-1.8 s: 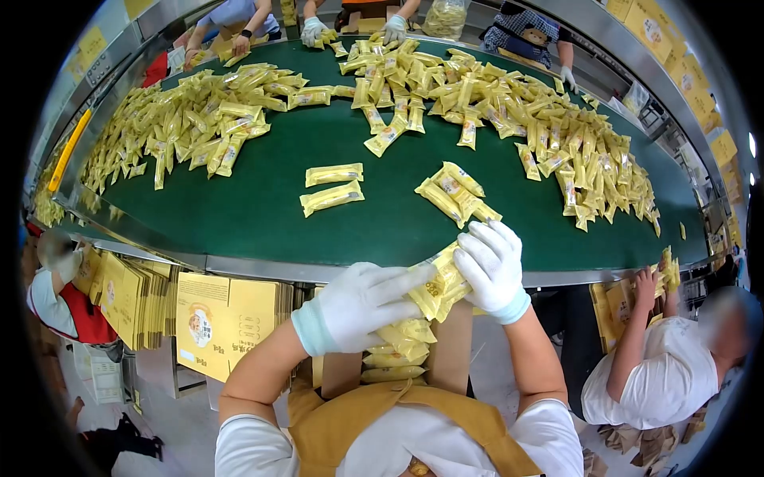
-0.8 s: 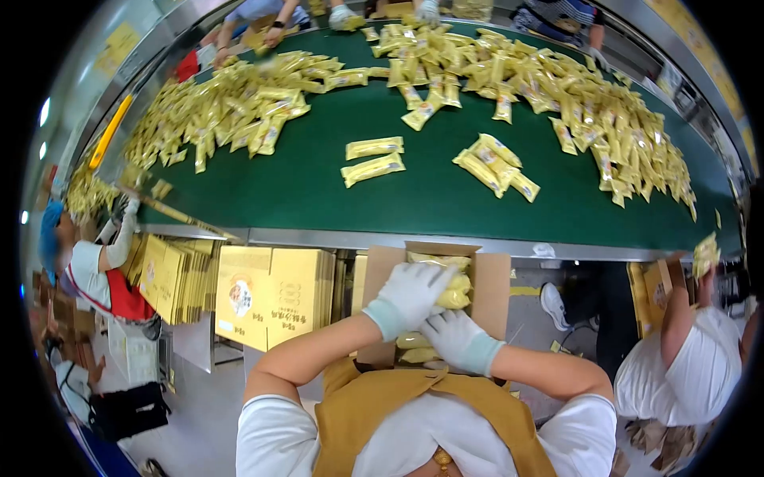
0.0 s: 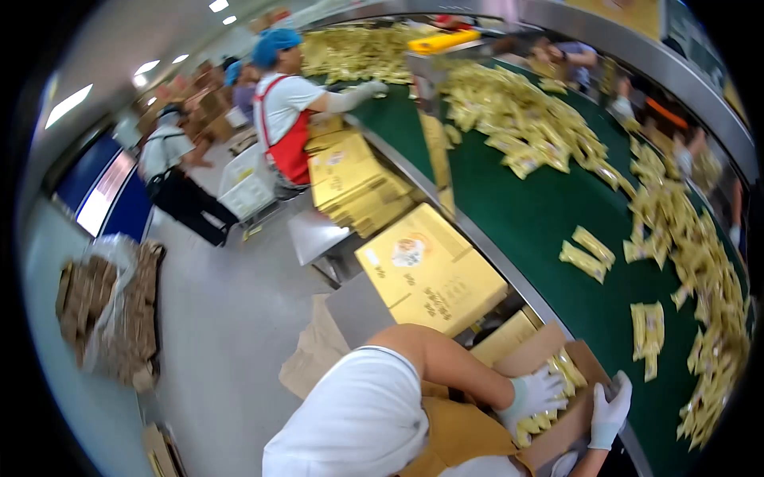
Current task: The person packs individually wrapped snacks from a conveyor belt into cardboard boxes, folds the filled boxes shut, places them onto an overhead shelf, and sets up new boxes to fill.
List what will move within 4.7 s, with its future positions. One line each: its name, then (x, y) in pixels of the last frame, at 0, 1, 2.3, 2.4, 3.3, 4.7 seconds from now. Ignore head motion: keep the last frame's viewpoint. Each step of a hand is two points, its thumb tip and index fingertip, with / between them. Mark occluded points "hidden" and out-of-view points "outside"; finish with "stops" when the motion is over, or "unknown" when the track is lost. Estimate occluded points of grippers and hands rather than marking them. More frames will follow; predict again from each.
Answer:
yellow cardboard box: (552, 399) (593, 373) (651, 77) (628, 40) (621, 14) hidden
yellow cardboard box: (504, 339) (504, 339) (504, 339) (504, 339) (504, 339) (537, 403)
left hand: (516, 439)/(563, 399) (535, 407)/(536, 339) (610, 118)/(590, 90) (602, 81)/(575, 53) (590, 6)/outside (529, 353)/(530, 314)
right hand: (603, 387)/(616, 376) (631, 393)/(635, 394) (720, 164)/(726, 127) (710, 162)/(718, 119) (688, 312)/(696, 282) (550, 451)/(557, 433)

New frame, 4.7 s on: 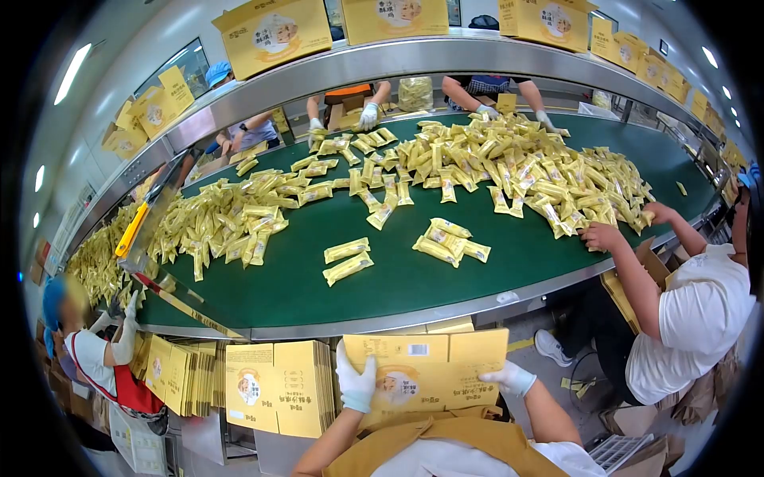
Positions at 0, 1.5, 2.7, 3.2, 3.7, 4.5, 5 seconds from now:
yellow cardboard box: (424, 372) (453, 137) (391, 206) (473, 228) (416, 193) (332, 184) (326, 227)
pile of yellow snack packets: (424, 167) (405, 154) (373, 225) (340, 250) (340, 250) (347, 250) (333, 263)
left hand: (372, 359)/(342, 340) (417, 306)/(418, 279) (415, 308)/(420, 277) (418, 308)/(420, 278) (347, 306)/(317, 293) (352, 298)/(314, 281) (363, 298)/(329, 276)
right hand: (482, 375)/(472, 361) (467, 157)/(469, 155) (439, 215)/(428, 208) (487, 275)/(491, 267) (462, 226)/(463, 218) (370, 191)/(367, 184) (373, 214)/(364, 213)

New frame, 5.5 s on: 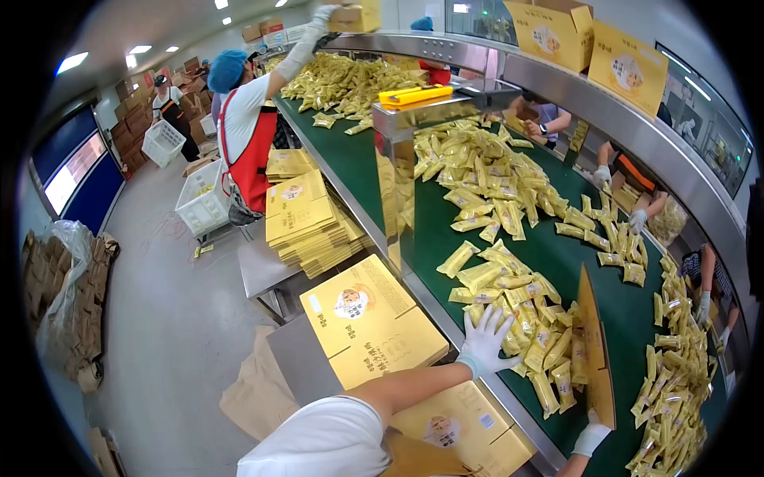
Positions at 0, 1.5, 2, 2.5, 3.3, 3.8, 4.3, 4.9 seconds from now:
yellow cardboard box: (594, 346) outside (501, 472) (503, 470) (510, 472) (485, 460) (478, 447) (484, 443)
pile of yellow snack packets: (519, 312) (531, 328) (531, 328) (531, 328) (531, 328) (531, 328) (531, 328) (555, 319)
left hand: (517, 359)/(510, 315) outside (473, 470)/(469, 453) (487, 471)/(519, 443) (486, 438)/(500, 442) (469, 424)/(467, 417) (460, 412)/(468, 393) (535, 351)/(540, 322)
right hand: (602, 408)/(609, 402) outside outside outside/(555, 474) outside (485, 474)/(534, 463) (491, 468)/(505, 457) (545, 391)/(568, 363)

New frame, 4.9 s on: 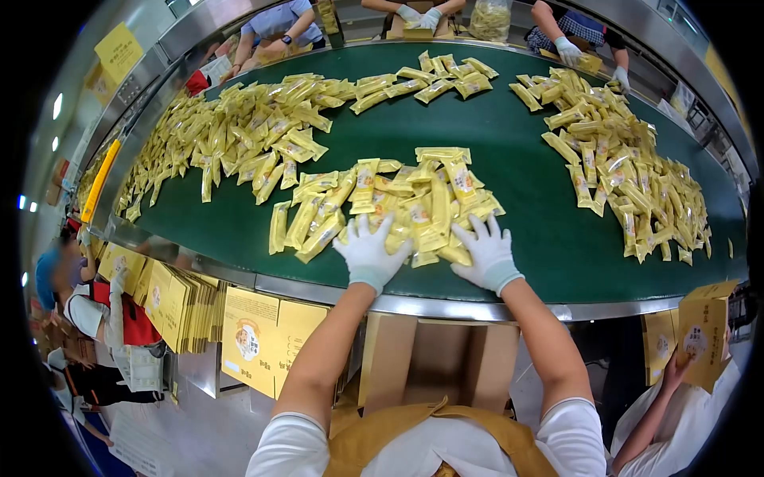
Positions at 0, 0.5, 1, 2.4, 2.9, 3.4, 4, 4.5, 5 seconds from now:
bunch of yellow snack packets: hidden (390, 296) (432, 282) (367, 263) (392, 273) (405, 267) (401, 261) (397, 331) (460, 364)
bunch of yellow snack packets: hidden (508, 257) (477, 250) (497, 265) (466, 211) (472, 252) (510, 266) (429, 379) (419, 392)
left hand: (408, 246)/(388, 215) (378, 317)/(401, 281) (421, 285)/(435, 268) (375, 289)/(352, 241) (387, 303)/(388, 248) (395, 297)/(401, 249) (406, 288)/(380, 228) (404, 378)/(406, 297) (447, 366)/(471, 339)
right hand: (458, 269)/(455, 227) (516, 277)/(518, 247) (476, 272)/(486, 250) (499, 288)/(514, 249) (462, 244)/(485, 209) (474, 283)/(484, 245) (504, 297)/(530, 237) (449, 403)/(430, 362) (427, 412)/(416, 373)

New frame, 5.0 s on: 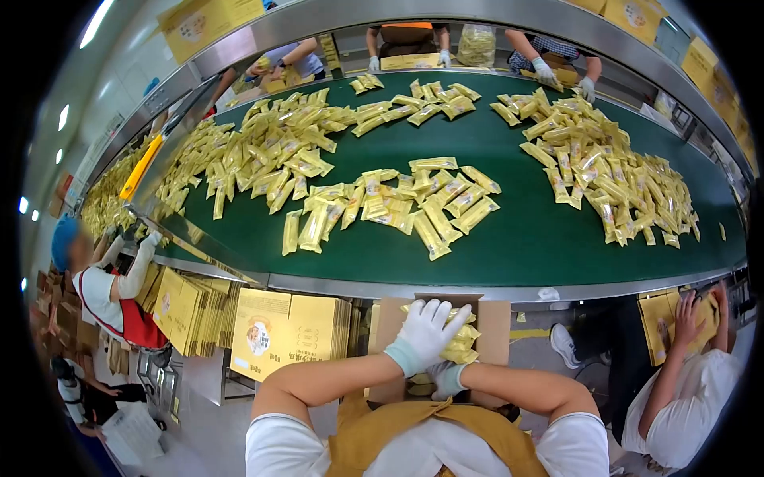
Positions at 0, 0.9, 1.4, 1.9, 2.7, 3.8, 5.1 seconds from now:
pile of yellow snack packets: (389, 205) (389, 205) (392, 200) (420, 218) (418, 223) hidden hidden
bunch of yellow snack packets: (456, 332) (447, 327) (442, 322) stops
bunch of yellow snack packets: (423, 382) (429, 373) (438, 364) stops
bunch of yellow snack packets: hidden hidden hidden (354, 222) (371, 231) (363, 226) (367, 235)
bunch of yellow snack packets: hidden hidden hidden hidden (482, 256) (520, 222) (485, 252)
left hand: (446, 337)/(464, 307) (433, 357)/(459, 317) (351, 206)/(327, 195) (400, 240)/(394, 208) (394, 242)/(379, 230) (371, 235)/(366, 218) (374, 259)/(359, 221)
right hand: (431, 398)/(419, 361) (433, 394)/(431, 366) (449, 225)/(454, 202) (456, 249)/(464, 219) (488, 264)/(496, 247) (533, 235)/(535, 220) (486, 276)/(494, 241)

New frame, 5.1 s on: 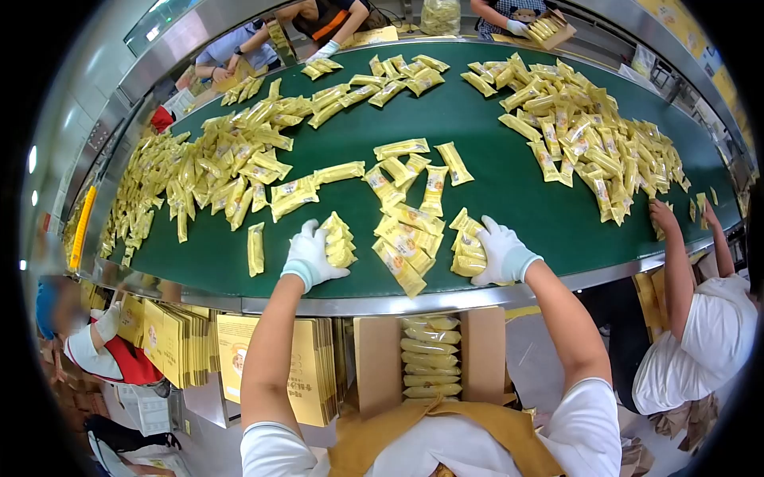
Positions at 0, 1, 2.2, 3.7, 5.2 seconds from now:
bunch of yellow snack packets: (337, 241) (361, 337) (430, 333) (430, 333) hidden
bunch of yellow snack packets: (469, 247) (436, 371) (432, 379) (432, 379) hidden
bunch of yellow snack packets: (402, 262) (402, 262) (402, 262) (391, 253) (445, 344)
bunch of yellow snack packets: (413, 225) (413, 225) (413, 225) (430, 190) (415, 400)
left hand: (345, 273)/(324, 231) (367, 370)/(378, 304) (418, 334)/(428, 316) (383, 265)/(381, 246) (429, 370)/(434, 320)
right hand: (473, 279)/(479, 235) (464, 398)/(439, 341) (447, 330)/(449, 326) (446, 196)/(446, 190) (432, 401)/(416, 380)

